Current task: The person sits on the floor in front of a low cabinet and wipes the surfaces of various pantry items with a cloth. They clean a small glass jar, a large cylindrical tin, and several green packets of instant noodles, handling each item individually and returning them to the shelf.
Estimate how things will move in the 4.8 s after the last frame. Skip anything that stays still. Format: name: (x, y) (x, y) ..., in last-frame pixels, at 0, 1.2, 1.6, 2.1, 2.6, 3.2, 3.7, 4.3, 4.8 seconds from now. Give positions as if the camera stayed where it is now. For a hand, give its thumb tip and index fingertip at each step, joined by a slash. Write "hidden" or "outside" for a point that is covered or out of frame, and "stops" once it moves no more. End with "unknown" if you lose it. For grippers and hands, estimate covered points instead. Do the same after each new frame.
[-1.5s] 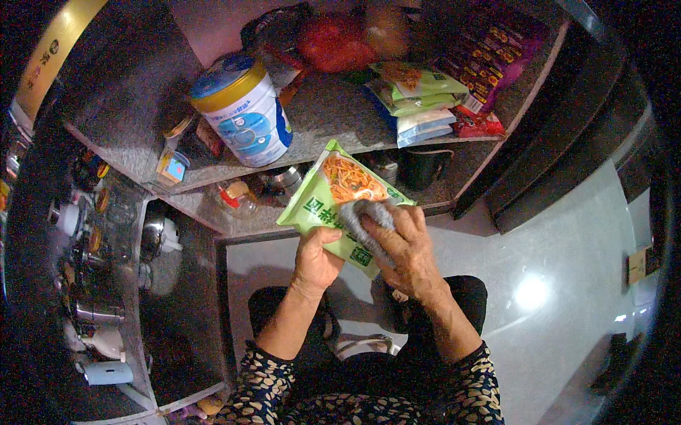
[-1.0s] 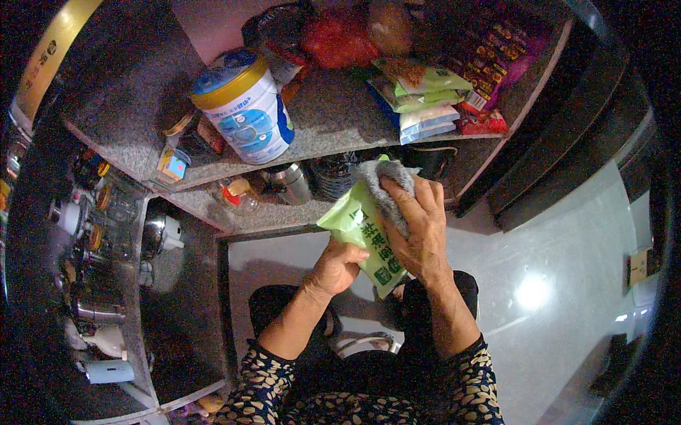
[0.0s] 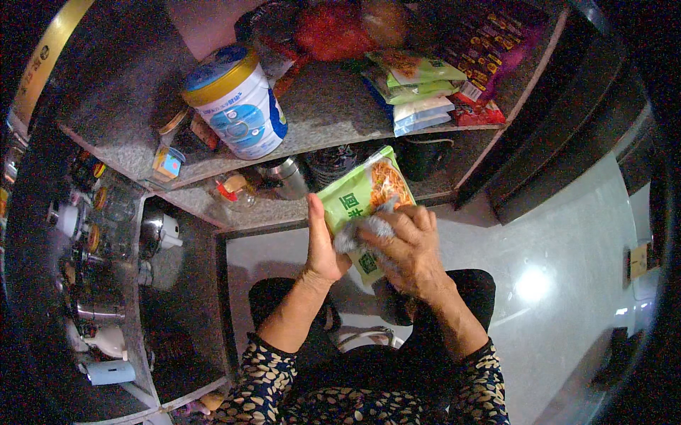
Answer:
green noodle packet: (368, 210) (364, 216) (340, 192) (338, 195) (343, 183) (359, 216) (354, 213) (351, 174) (331, 117)
gray cloth: (364, 233) (405, 178) (354, 227) (416, 188) (354, 233) (408, 182) (429, 238) (422, 210) (408, 207)
left hand: (305, 193)/(361, 186) (313, 203)/(351, 185) (333, 203)/(335, 190) (334, 204)/(331, 181) (335, 198)/(344, 187) (352, 222)/(357, 203) (334, 202)/(343, 193) (344, 207)/(337, 189) (333, 137)/(325, 129)
right hand: (379, 260)/(364, 231) (399, 207)/(407, 170) (360, 254)/(356, 222) (409, 211)/(416, 182) (361, 261)/(352, 233) (405, 200)/(409, 182) (409, 246)/(403, 225) (413, 197)/(405, 188) (401, 205)/(400, 195)

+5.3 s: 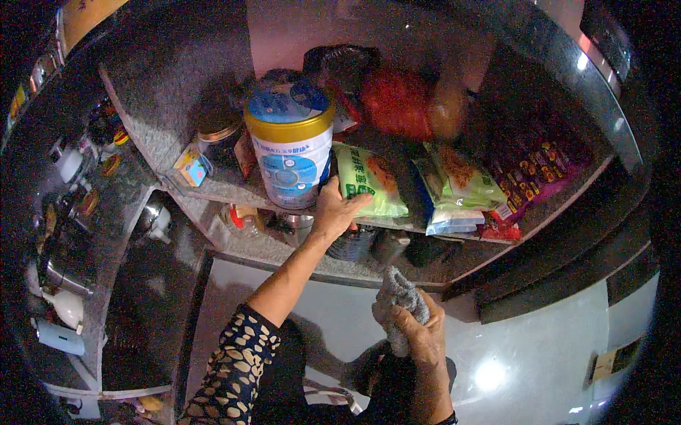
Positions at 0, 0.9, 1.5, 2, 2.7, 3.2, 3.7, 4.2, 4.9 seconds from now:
green noodle packet: (465, 176) (465, 176) (465, 176) (465, 176) (459, 196) (455, 227) (416, 281) (414, 288) (426, 302)
gray cloth: (399, 305) (392, 307) (384, 309) (408, 308) (460, 278) (453, 301) (435, 348) (434, 309) (434, 303)
left hand: (372, 194)/(358, 184) (364, 217)/(347, 182) (345, 215)/(344, 184) (438, 190)/(419, 193) (419, 227)/(415, 228) (408, 281)/(403, 275) (399, 287)/(398, 270) (399, 310)/(397, 285) (400, 333)/(404, 294)
right hand: (393, 310)/(395, 294) (382, 310)/(383, 296) (373, 315)/(372, 299) (400, 311)/(396, 296) (479, 266)/(464, 253) (477, 268)/(464, 259) (438, 325)/(431, 310) (427, 329)/(443, 305) (418, 331)/(437, 303)

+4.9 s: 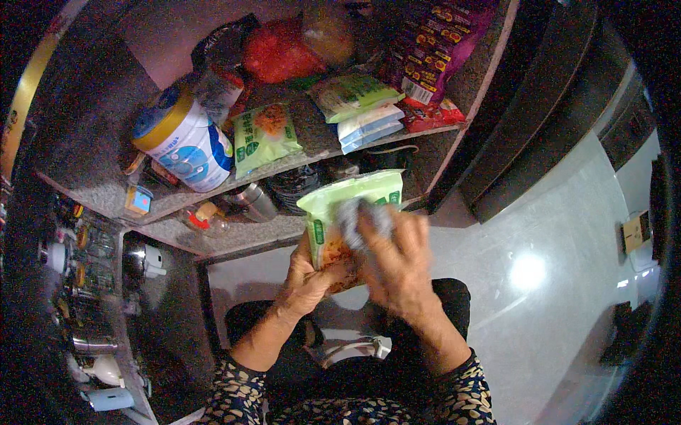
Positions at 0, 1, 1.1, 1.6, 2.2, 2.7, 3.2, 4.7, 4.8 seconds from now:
green noodle packet: (352, 225) (336, 235) (332, 232) (339, 226) (319, 218) (338, 236) (314, 222) (325, 231) (329, 227)
gray cloth: (363, 223) (379, 195) (358, 209) (316, 234) (311, 268) (374, 181) (329, 233) (364, 201) (383, 199)
left hand: (347, 267)/(336, 224) (337, 260)/(329, 223) (310, 242)/(323, 219) (296, 243)/(332, 231) (271, 225)/(321, 218) (304, 233)/(328, 220) (279, 222)/(311, 208) (290, 229)/(321, 217) (287, 229)/(320, 218)
right hand: (362, 259)/(363, 222) (377, 223)/(380, 187) (360, 243)/(352, 208) (331, 263)/(316, 239) (324, 299)/(305, 275) (375, 204)/(377, 171) (346, 274)/(323, 230) (362, 216)/(370, 181) (376, 205)/(378, 181)

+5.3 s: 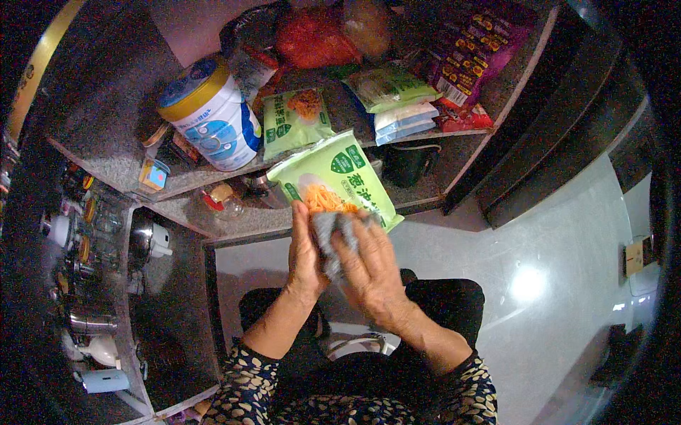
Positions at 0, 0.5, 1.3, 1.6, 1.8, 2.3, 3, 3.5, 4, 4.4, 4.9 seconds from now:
green noodle packet: (336, 192) (342, 200) (368, 224) (369, 225) (376, 213) (367, 226) (350, 227) (347, 243) (341, 233) (330, 239) (337, 257)
gray cloth: (337, 238) (358, 220) (391, 209) (393, 215) (351, 239) (422, 205) (402, 223) (375, 248) (348, 284) (347, 255) (388, 233)
left hand: (291, 202)/(335, 190) (304, 208)/(339, 196) (340, 230)/(353, 206) (343, 231)/(354, 207) (336, 231)/(354, 213) (335, 230)/(351, 209) (317, 204)/(332, 202) (341, 206)/(365, 208) (340, 223)/(357, 224) (333, 218)/(361, 211) (328, 233)/(364, 249)
right hand: (348, 265)/(340, 236) (357, 255)/(358, 216) (389, 232)/(390, 190) (385, 241)/(390, 193) (357, 269)/(346, 220) (416, 212)/(426, 181) (390, 235)/(394, 201) (377, 282)/(361, 232) (369, 318)/(329, 284) (351, 293)/(335, 235) (379, 253)/(366, 193)

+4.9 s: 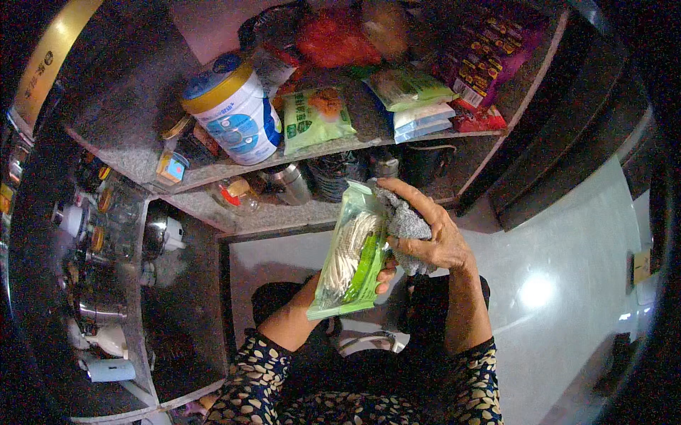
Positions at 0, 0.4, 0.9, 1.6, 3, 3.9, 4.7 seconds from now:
green noodle packet: (354, 252) (365, 242) (375, 229) (377, 221) (358, 206) (362, 213) (367, 206)
gray cloth: (406, 227) (423, 222) (382, 219) (412, 205) (404, 206) (396, 198) (356, 256)
left hand: (346, 227)/(382, 244) (352, 216)/(379, 216) (379, 252)/(379, 222) (386, 253)/(382, 219) (365, 227)/(360, 200) (359, 226)/(363, 199) (328, 201)/(363, 202)
right hand: (397, 248)/(386, 187) (408, 234)/(404, 190) (378, 245)/(378, 197) (399, 231)/(405, 184) (399, 239)/(405, 196) (391, 223)/(390, 177) (367, 286)/(345, 255)

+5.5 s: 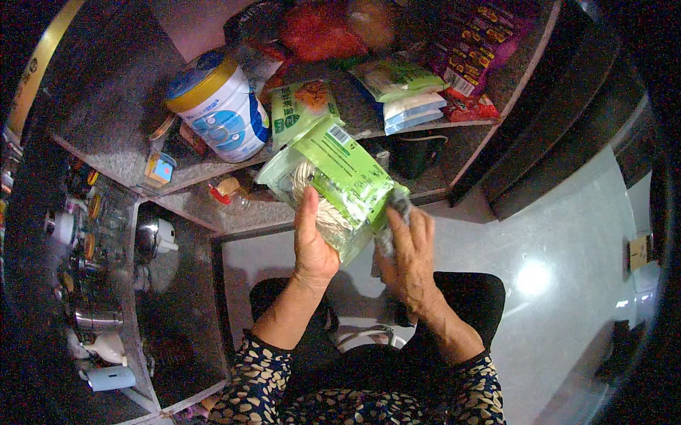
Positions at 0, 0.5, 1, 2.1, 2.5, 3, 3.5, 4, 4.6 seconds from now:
green noodle packet: (332, 187) (331, 184) (348, 191) (384, 227) (367, 195) (349, 197) (398, 179) (384, 177) (387, 188)
gray cloth: (393, 221) (347, 281) (403, 253) (415, 194) (359, 225) (411, 248) (423, 265) (431, 255) (397, 227)
left hand: (306, 190)/(326, 169) (306, 188)/(333, 176) (327, 194)/(349, 178) (370, 221)/(392, 208) (322, 201)/(361, 199) (302, 187)/(344, 173) (361, 212)/(349, 183) (372, 212)/(370, 193) (375, 226)/(374, 208)
right hand: (384, 248)/(389, 210) (349, 303)/(335, 268) (396, 255)/(391, 212) (411, 213)/(429, 163) (363, 257)/(351, 220) (395, 254)/(402, 222) (424, 231)/(427, 213) (429, 215)/(427, 206) (396, 224)/(405, 192)

